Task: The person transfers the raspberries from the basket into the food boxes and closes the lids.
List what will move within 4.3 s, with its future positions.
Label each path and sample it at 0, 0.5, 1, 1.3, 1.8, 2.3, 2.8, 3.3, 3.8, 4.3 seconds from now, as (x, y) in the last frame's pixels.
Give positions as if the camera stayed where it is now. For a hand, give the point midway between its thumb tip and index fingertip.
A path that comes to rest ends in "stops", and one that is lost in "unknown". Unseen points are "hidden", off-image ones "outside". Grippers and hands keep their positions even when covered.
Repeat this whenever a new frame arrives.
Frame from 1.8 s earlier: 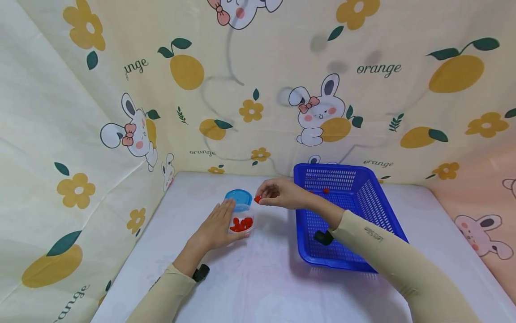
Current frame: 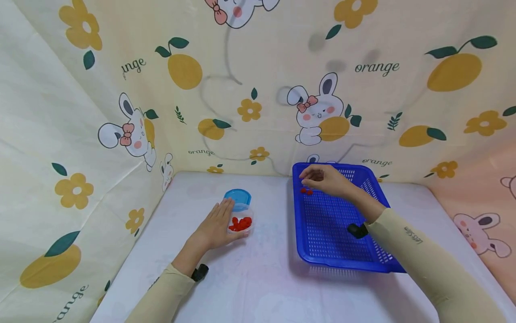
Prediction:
red raspberry: (325, 190) (325, 190) (325, 190) (325, 190) (325, 190) (325, 190) (325, 191) (325, 191) (325, 190) (318, 183)
right hand: (306, 182) (319, 181) (330, 183) (332, 184) (333, 186) (332, 188) (330, 193) (329, 195) (327, 194) (321, 186)

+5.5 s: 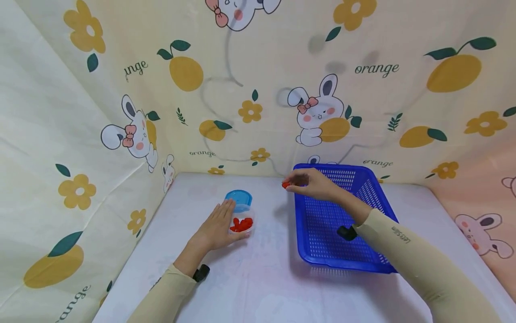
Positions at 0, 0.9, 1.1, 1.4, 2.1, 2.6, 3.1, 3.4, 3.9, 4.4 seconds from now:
red raspberry: (285, 184) (257, 197) (253, 199) (248, 202) hidden hidden hidden hidden hidden hidden
right hand: (290, 187) (261, 199) (257, 202) (253, 204) (267, 193) (290, 184) (306, 182) (312, 182) (318, 184) (319, 188)

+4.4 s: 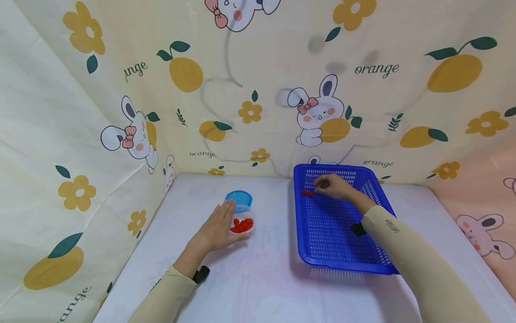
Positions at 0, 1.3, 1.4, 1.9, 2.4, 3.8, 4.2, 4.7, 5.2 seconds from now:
red raspberry: (310, 194) (311, 193) (311, 193) (311, 193) (312, 194) (301, 178) (291, 182) (275, 189) (261, 199)
right hand: (320, 189) (317, 193) (317, 194) (317, 194) (318, 196) (307, 182) (297, 185) (280, 193) (267, 201)

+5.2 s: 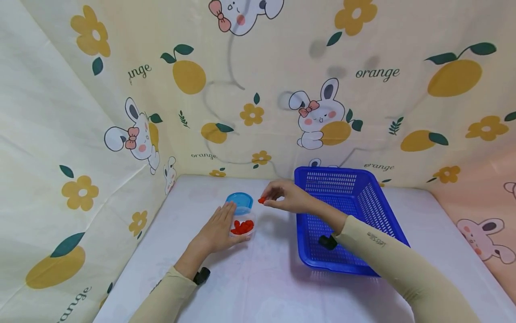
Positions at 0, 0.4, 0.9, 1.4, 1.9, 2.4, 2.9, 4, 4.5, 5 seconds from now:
red raspberry: (262, 200) (254, 206) (249, 209) hidden hidden hidden hidden hidden hidden hidden
right hand: (268, 202) (260, 208) (254, 212) (263, 204) (282, 193) (302, 184) (312, 186) (315, 193) (311, 195) (311, 197)

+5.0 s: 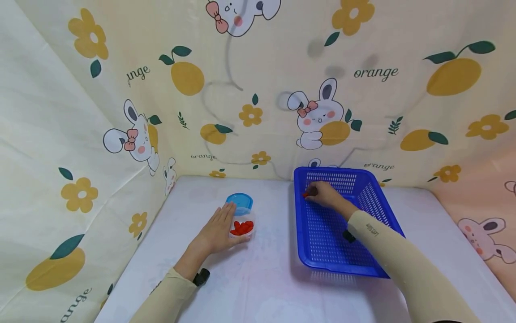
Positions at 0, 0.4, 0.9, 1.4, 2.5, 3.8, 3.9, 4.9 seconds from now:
red raspberry: (306, 195) (306, 194) (306, 194) (308, 191) (300, 184) (255, 203) (253, 204) hidden
right hand: (311, 197) (311, 197) (312, 196) (315, 193) (305, 188) (260, 207) (259, 207) (257, 211)

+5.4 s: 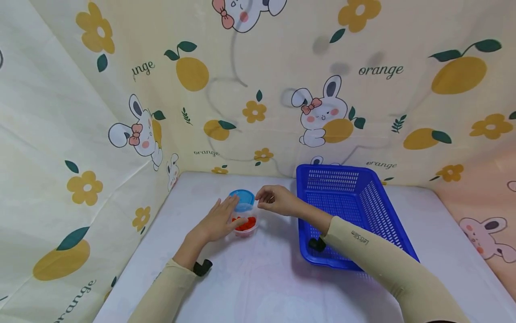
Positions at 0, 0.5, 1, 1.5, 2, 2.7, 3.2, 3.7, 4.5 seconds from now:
left hand: (248, 208) (242, 199) (239, 196) (238, 195) (238, 197) (241, 199) (245, 199) (245, 198) (244, 194)
right hand: (262, 204) (262, 199) (260, 191) (260, 184) (257, 179) (256, 182) stops

